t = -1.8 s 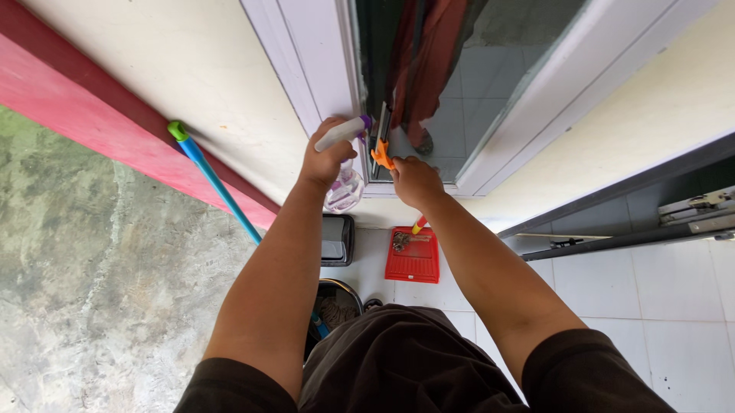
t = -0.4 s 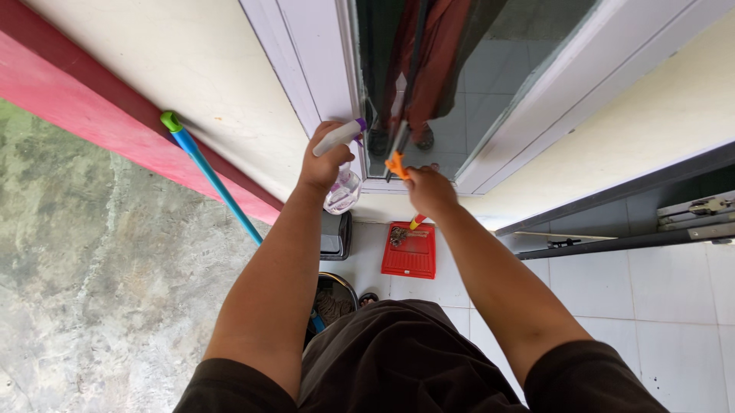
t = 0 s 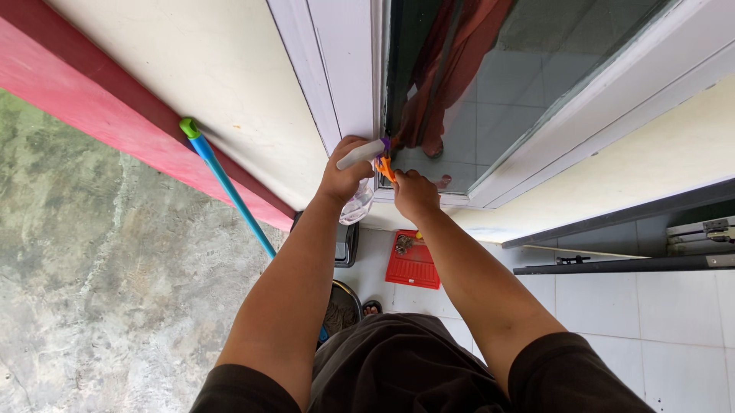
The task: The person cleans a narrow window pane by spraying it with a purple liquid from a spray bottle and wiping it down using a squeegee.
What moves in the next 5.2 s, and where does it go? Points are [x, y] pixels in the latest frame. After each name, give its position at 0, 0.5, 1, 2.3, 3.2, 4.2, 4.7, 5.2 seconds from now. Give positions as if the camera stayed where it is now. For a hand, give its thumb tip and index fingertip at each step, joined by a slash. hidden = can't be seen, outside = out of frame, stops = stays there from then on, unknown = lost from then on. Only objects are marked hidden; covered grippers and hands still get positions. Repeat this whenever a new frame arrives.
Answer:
clear spray bottle with purple nozzle: [359, 190] [358, 194] [353, 194] [351, 195] [355, 197] [345, 191] [342, 187] [361, 172]
orange-handled squeegee: [386, 169] [472, 181] [423, 178] [458, 187] [406, 185] [379, 163] [447, 152] [436, 121]
left hand: [368, 172]/[375, 151] [362, 172]/[372, 155] [360, 171]/[368, 153] [358, 176]/[362, 156] [364, 178]/[370, 159] [348, 168]/[349, 145] [344, 162]/[348, 137] [358, 145]/[367, 119]
right hand: [394, 186]/[397, 178] [479, 198]/[481, 189] [434, 197]/[432, 186] [468, 206]/[465, 196] [420, 203]/[416, 188] [394, 184]/[395, 172] [460, 176]/[460, 163] [452, 149]/[451, 133]

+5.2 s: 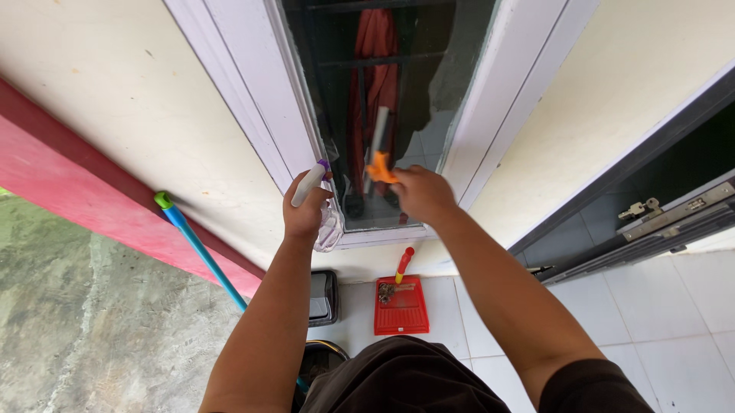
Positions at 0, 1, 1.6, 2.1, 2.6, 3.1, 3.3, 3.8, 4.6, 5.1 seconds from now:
clear spray bottle with purple nozzle: [327, 213] [312, 186] outside hidden hidden hidden hidden hidden hidden outside
orange-handled squeegee: [379, 169] [470, 135] outside hidden hidden hidden hidden hidden hidden outside
left hand: [321, 193]/[326, 174] [307, 155]/[308, 131] unknown
right hand: [395, 187]/[393, 176] [475, 150]/[482, 153] outside unknown

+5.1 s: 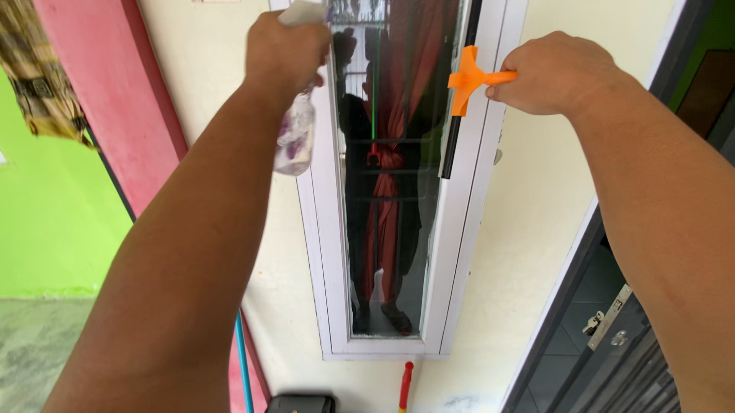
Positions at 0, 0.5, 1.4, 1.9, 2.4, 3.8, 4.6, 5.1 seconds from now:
clear spray bottle with purple nozzle: [297, 115] [295, 151] [314, 231] [325, 262] [348, 289] [358, 346] [362, 367] [362, 384]
orange-handled squeegee: [467, 80] [461, 134] [430, 202] [433, 230] [420, 260] [420, 351] [424, 373] [423, 382]
left hand: [323, 38]/[322, 48] [314, 86]/[314, 90] [329, 184]/[329, 178] [337, 216]/[335, 213] [357, 240]/[356, 236] [362, 344]/[361, 339] [368, 364]/[365, 361] [365, 382]/[362, 383]
right hand: [496, 92]/[517, 84] [486, 145]/[504, 136] [448, 212]/[466, 207] [450, 240]/[467, 239] [435, 271]/[451, 270] [432, 365]/[447, 368] [436, 388]/[451, 392] [435, 395]/[450, 399]

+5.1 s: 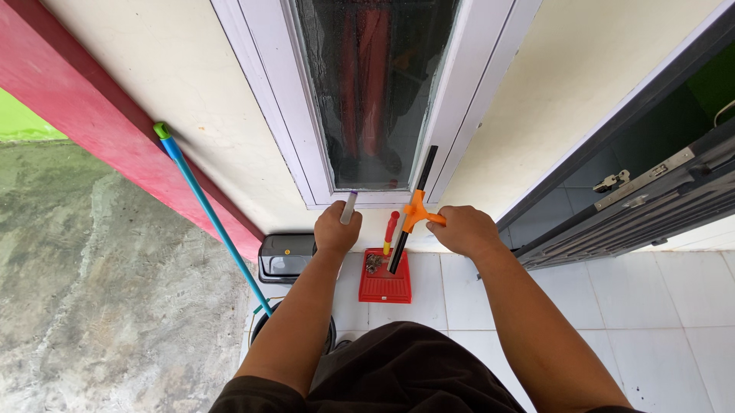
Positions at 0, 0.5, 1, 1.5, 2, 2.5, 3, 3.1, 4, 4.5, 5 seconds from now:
clear spray bottle with purple nozzle: [348, 213] [345, 217] outside hidden hidden hidden hidden hidden hidden hidden hidden
orange-handled squeegee: [416, 212] [409, 211] outside hidden hidden hidden hidden hidden hidden hidden hidden
left hand: [352, 212]/[348, 212] [351, 213]/[347, 213] outside unknown
right hand: [428, 225]/[443, 228] [423, 225]/[436, 226] outside unknown

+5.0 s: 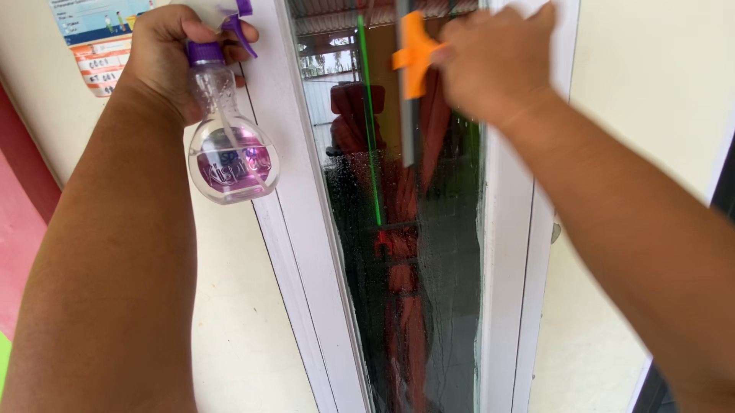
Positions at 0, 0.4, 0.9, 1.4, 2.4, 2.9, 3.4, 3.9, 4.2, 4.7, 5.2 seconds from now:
clear spray bottle with purple nozzle: [226, 120] [226, 118] [225, 141] [278, 202] [290, 229] [284, 233] [302, 276] [307, 275] [308, 278] [313, 289] [315, 297]
orange-handled squeegee: [415, 55] [338, 84] [462, 76] [333, 157] [326, 204] [468, 170] [349, 237] [417, 220] [473, 211] [335, 254] [456, 237]
left hand: [201, 28]/[231, 27] outside/[224, 19] [209, 39]/[224, 55] [259, 125]/[272, 134] [282, 172]/[292, 165] [265, 180]/[280, 172] [294, 231]/[314, 216] [295, 234]/[318, 218] [297, 234]/[316, 220] [299, 251]/[318, 235] [300, 257]/[318, 232]
right hand: [443, 54]/[453, 49] [365, 88]/[368, 74] [484, 79]/[503, 69] [344, 157]/[360, 145] [338, 210]/[360, 203] [492, 181]/[497, 175] [360, 246]/[379, 243] [429, 232]/[449, 238] [487, 222]/[508, 225] [346, 265]/[362, 264] [473, 246]/[478, 240]

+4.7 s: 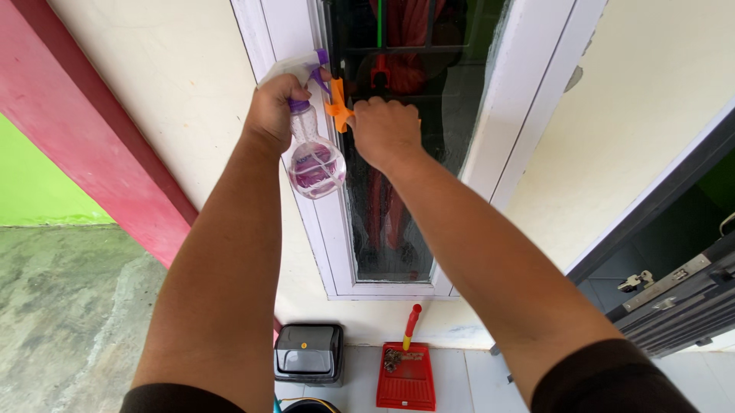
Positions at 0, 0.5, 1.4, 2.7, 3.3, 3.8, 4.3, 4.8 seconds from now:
clear spray bottle with purple nozzle: [311, 140] [313, 148] [313, 173] [312, 171] [329, 227] stops
orange-handled squeegee: [339, 107] [470, 112] [395, 143] [464, 175] [353, 214] [455, 208] [353, 226] [443, 227]
left hand: [300, 95]/[322, 80] [301, 102]/[322, 77] [310, 137]/[322, 110] [306, 137]/[316, 113] [323, 198]/[331, 179] [318, 192]/[324, 174] [326, 200]/[330, 182] [321, 200]/[324, 180]
right hand: [349, 121]/[365, 122] [485, 125]/[491, 119] [408, 157]/[416, 159] [474, 190]/[480, 190] [361, 228]/[367, 224] [465, 225]/[467, 217] [364, 239]/[368, 236] [451, 241]/[455, 235]

